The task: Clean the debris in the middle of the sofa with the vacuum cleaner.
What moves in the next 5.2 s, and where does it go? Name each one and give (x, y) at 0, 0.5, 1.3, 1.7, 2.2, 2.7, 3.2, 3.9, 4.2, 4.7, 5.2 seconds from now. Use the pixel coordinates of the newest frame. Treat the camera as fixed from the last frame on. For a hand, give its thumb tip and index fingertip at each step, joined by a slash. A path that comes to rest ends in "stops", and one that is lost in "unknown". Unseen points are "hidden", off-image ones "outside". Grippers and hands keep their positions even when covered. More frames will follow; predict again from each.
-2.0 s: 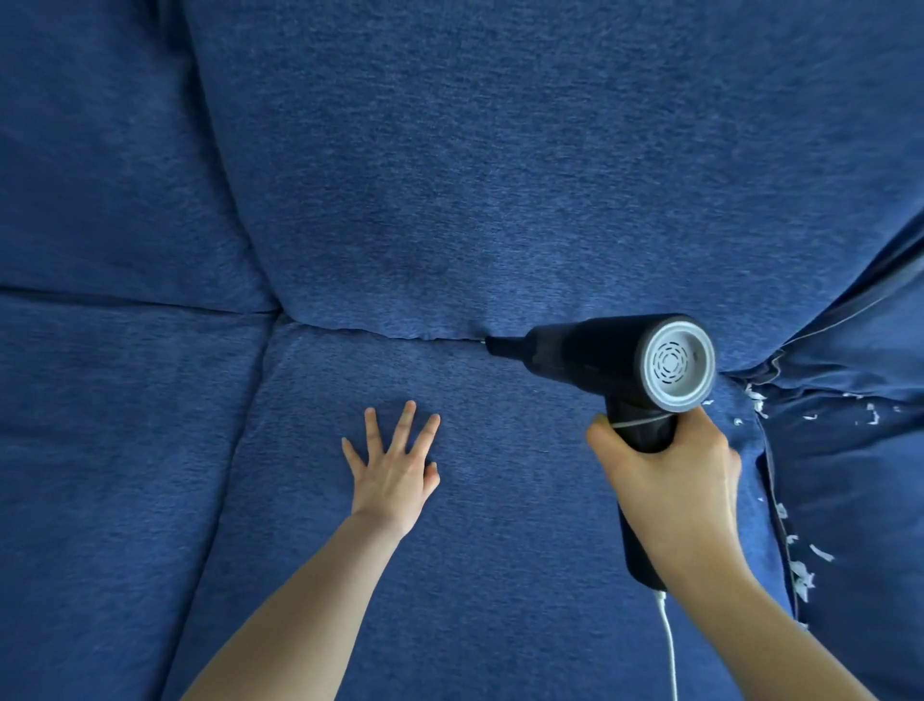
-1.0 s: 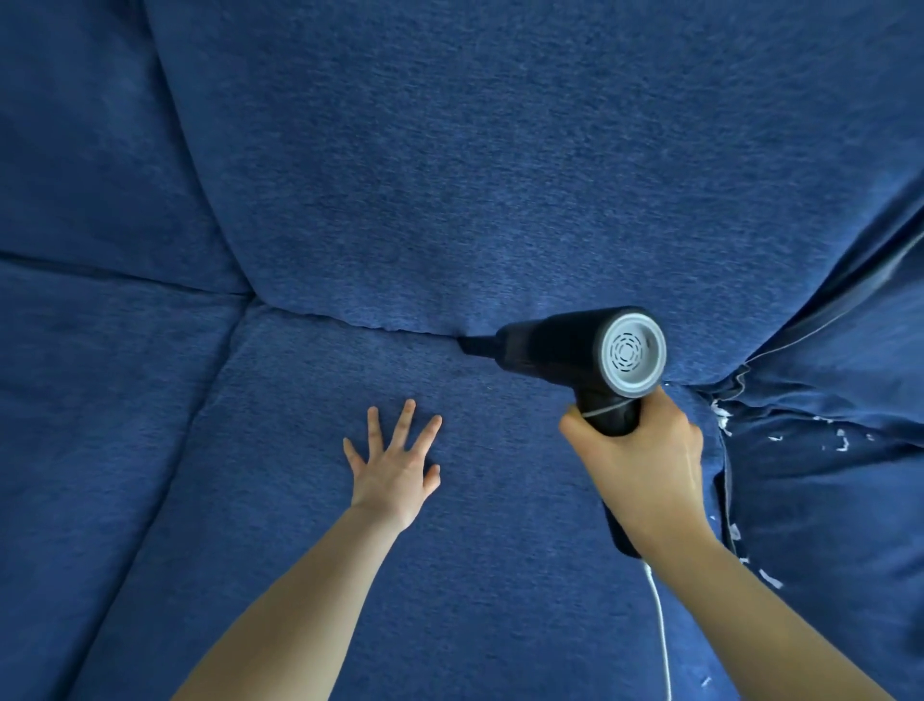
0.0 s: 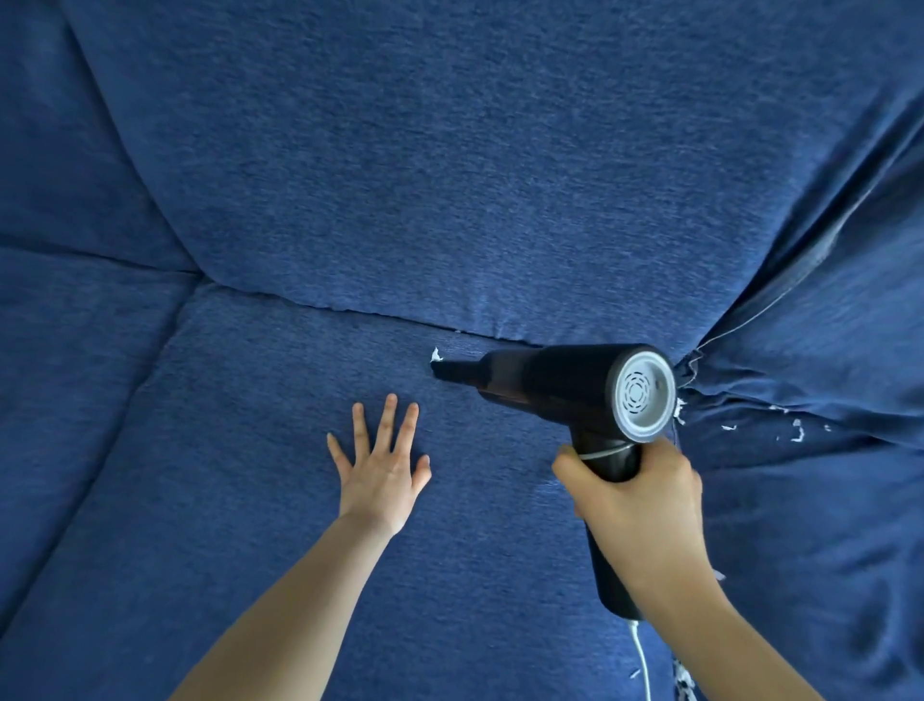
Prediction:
black handheld vacuum cleaner: (586, 400) (573, 398) (552, 358) (563, 376) (586, 385) (569, 355) (674, 418) (740, 406) (746, 406) (719, 378) (739, 386)
left hand: (426, 452)/(408, 400) (427, 456)/(406, 403) (428, 459)/(407, 407) (430, 459)/(407, 403) (429, 458)/(407, 406) (428, 462)/(407, 408) (469, 486)/(458, 429) (526, 484)/(518, 428) stops
right hand: (562, 451)/(586, 469) (544, 449)/(570, 471) (523, 409)/(544, 426) (529, 437)/(552, 451) (551, 438)/(576, 455) (548, 394)/(580, 402) (645, 472)/(678, 494) (709, 447)/(740, 462) (712, 447)/(747, 467) (689, 423)/(724, 440) (712, 429)/(753, 448)

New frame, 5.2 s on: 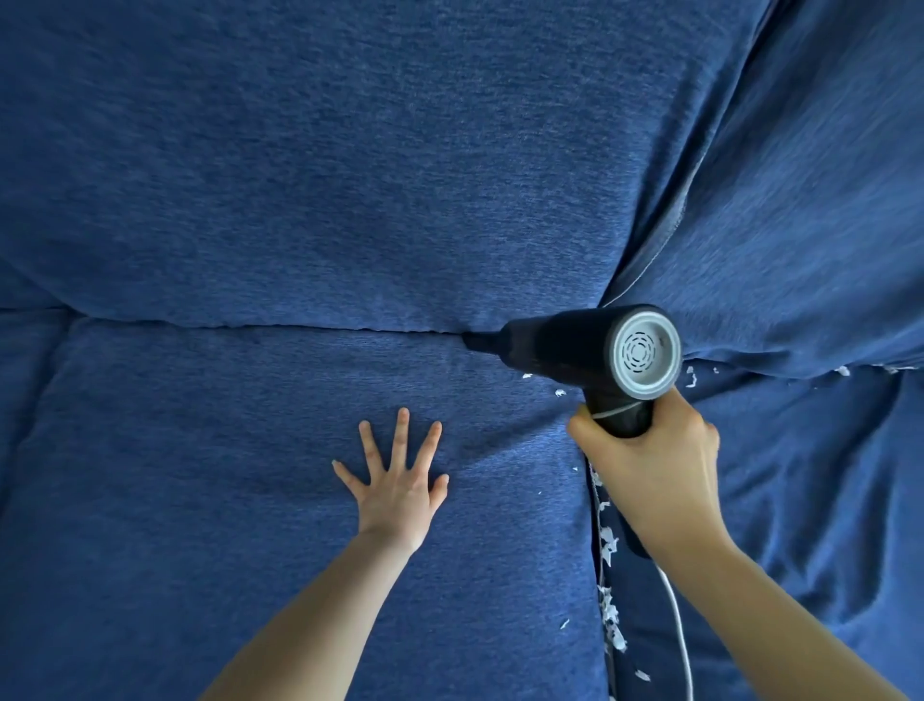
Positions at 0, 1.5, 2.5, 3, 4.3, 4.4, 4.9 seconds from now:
black handheld vacuum cleaner: (598, 363) (710, 376) (799, 466) (844, 560) outside outside outside
left hand: (448, 472)/(434, 421) (520, 474)/(502, 423) (533, 506)/(502, 438) (536, 530)/(513, 463) (545, 579)/(529, 514) (545, 582)/(531, 519) (556, 611)/(544, 549)
right hand: (579, 406)/(614, 420) (690, 412)/(719, 423) (774, 512)/(795, 527) (814, 615)/(834, 631) outside outside outside

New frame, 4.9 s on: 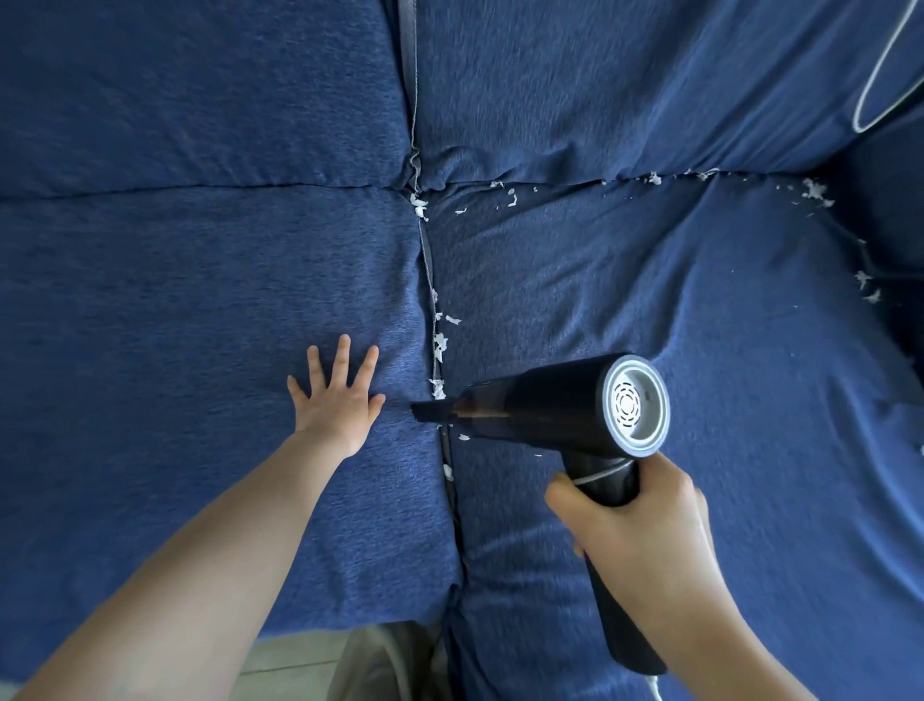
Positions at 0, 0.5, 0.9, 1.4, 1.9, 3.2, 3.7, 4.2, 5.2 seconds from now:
black handheld vacuum cleaner: (580, 419) (594, 459) (622, 460) (639, 433) (600, 418) (556, 373) (560, 327) (579, 285) (538, 232)
left hand: (382, 393)/(371, 346) (414, 423)/(382, 353) (418, 432)/(391, 360) (418, 433)/(391, 361) (417, 435)/(392, 361) (411, 423)/(396, 343) (411, 398)/(396, 333) (406, 371)/(394, 309) (402, 338)/(395, 272)
right hand: (554, 488)/(583, 501) (587, 535)/(596, 509) (600, 525)/(634, 537) (614, 501)/(644, 515) (579, 483)/(611, 491) (536, 431)/(567, 445) (536, 381)/(559, 392) (552, 337)/(570, 345) (509, 278)/(533, 290)

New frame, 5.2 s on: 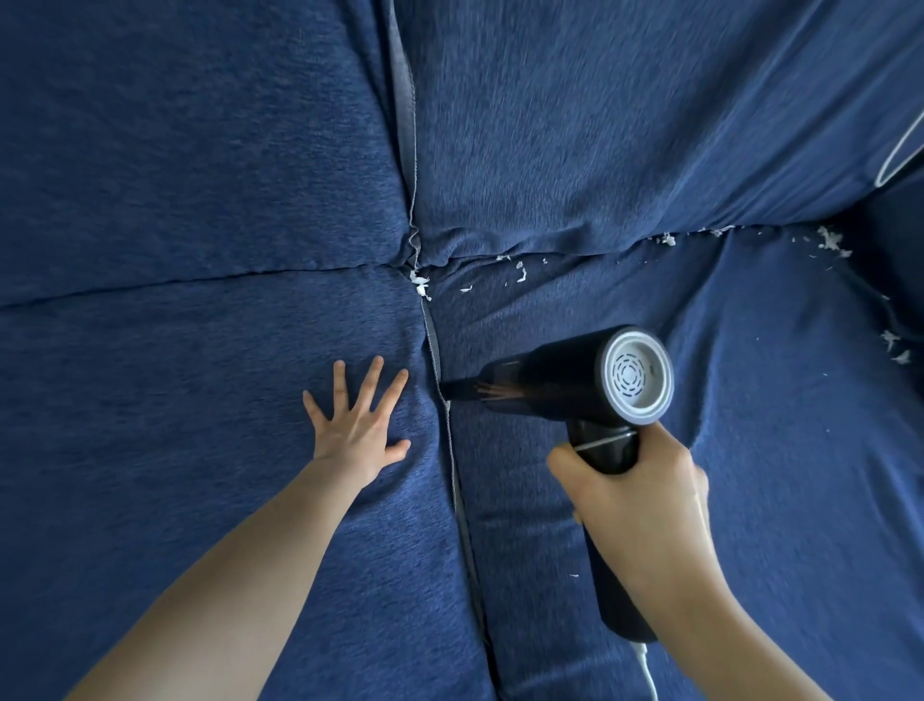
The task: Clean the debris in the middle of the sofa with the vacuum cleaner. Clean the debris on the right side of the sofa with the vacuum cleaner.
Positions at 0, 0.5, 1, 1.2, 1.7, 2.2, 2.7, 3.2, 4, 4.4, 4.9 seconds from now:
black handheld vacuum cleaner: (585, 392) (593, 392) (539, 302) (539, 302) (522, 254) (507, 255) (517, 283) (685, 279) (667, 257) (736, 278) (783, 279)
left hand: (413, 440)/(400, 367) (414, 440)/(415, 372) (417, 395)/(415, 341) (418, 392)/(415, 338) (420, 396)/(416, 339) (416, 397)/(423, 356) (418, 399)/(420, 346) (462, 395)/(453, 339) (503, 378)/(494, 317) (527, 372)/(527, 315) (553, 369)/(555, 312)
right hand: (556, 451)/(584, 462) (561, 450)/(587, 459) (512, 348)/(535, 360) (513, 348)/(533, 360) (492, 299)/(515, 313) (483, 293)/(501, 306) (490, 331)/(516, 342) (649, 326)/(667, 342) (641, 295)/(655, 310) (696, 319)/(713, 332) (738, 317)/(753, 333)

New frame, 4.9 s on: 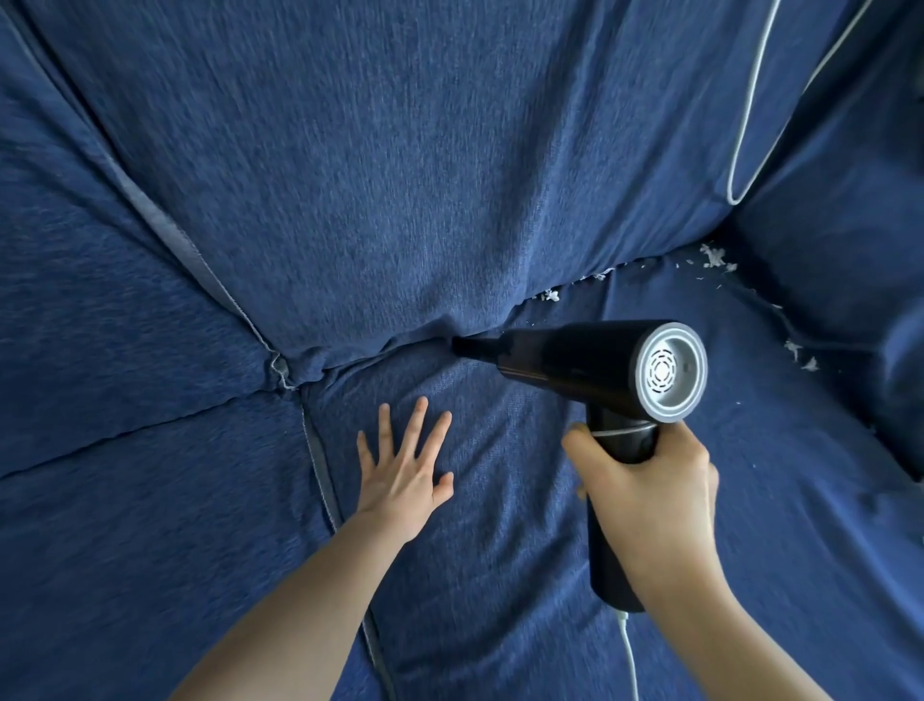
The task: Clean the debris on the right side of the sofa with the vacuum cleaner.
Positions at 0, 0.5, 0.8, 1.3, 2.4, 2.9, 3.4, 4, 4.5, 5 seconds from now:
black handheld vacuum cleaner: (609, 376) (669, 371) (703, 365) (727, 342) (720, 327) (729, 326) (739, 319) (766, 339) (760, 347) (781, 347)
left hand: (452, 470)/(442, 407) (487, 448)/(484, 393) (513, 439)/(515, 386) (551, 424)/(559, 374) (565, 412)/(576, 366) (574, 402)/(584, 354) (596, 395)/(601, 347) (593, 395)/(599, 350) (588, 402)/(598, 363) (593, 407)/(606, 358)
right hand: (573, 427)/(595, 441) (637, 417)/(651, 432) (666, 407)/(680, 422) (692, 382)/(708, 393) (681, 369)/(700, 383) (691, 365)/(708, 377) (698, 353)/(712, 366) (712, 368)/(726, 380) (707, 356)/(702, 362) (736, 361)/(726, 371)

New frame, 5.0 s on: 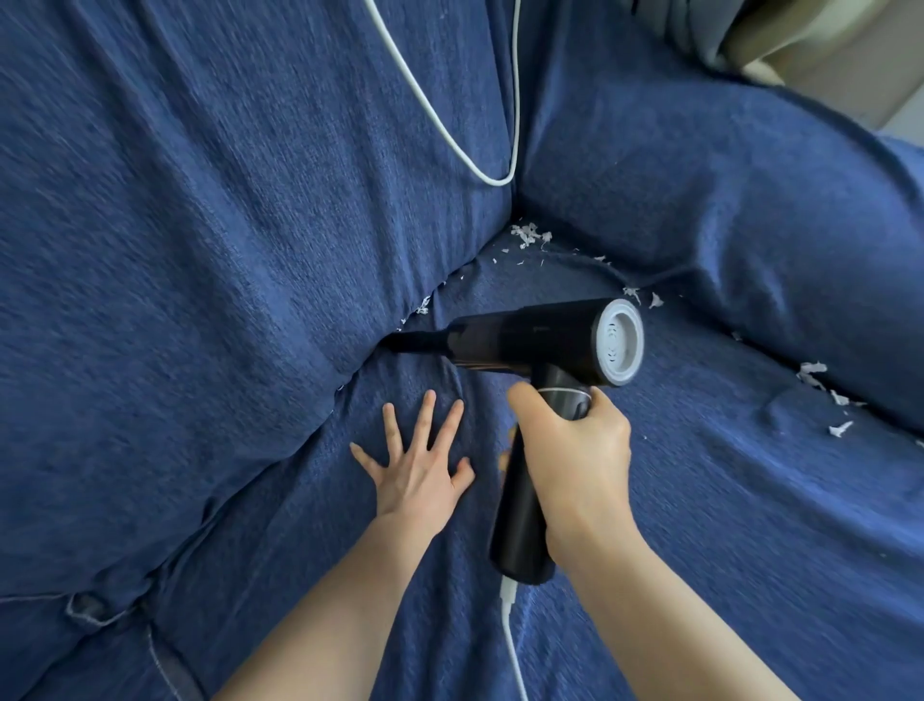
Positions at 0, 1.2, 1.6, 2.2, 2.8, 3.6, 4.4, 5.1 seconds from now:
black handheld vacuum cleaner: (553, 351) (575, 339) (602, 333) (563, 340) (616, 326) (658, 273) (676, 241) (652, 193)
left hand: (467, 455)/(456, 397) (471, 440)/(463, 381) (473, 440)/(468, 381) (460, 436)/(467, 386) (474, 433)/(465, 376) (528, 405)/(498, 339) (534, 402)/(493, 344) (533, 403)/(492, 344)
right hand: (511, 392)/(518, 399) (532, 373)/(535, 389) (553, 372)/(562, 386) (520, 372)/(526, 387) (570, 356)/(578, 374) (610, 306)/(619, 323) (633, 276)/(647, 293) (619, 216)/(632, 232)

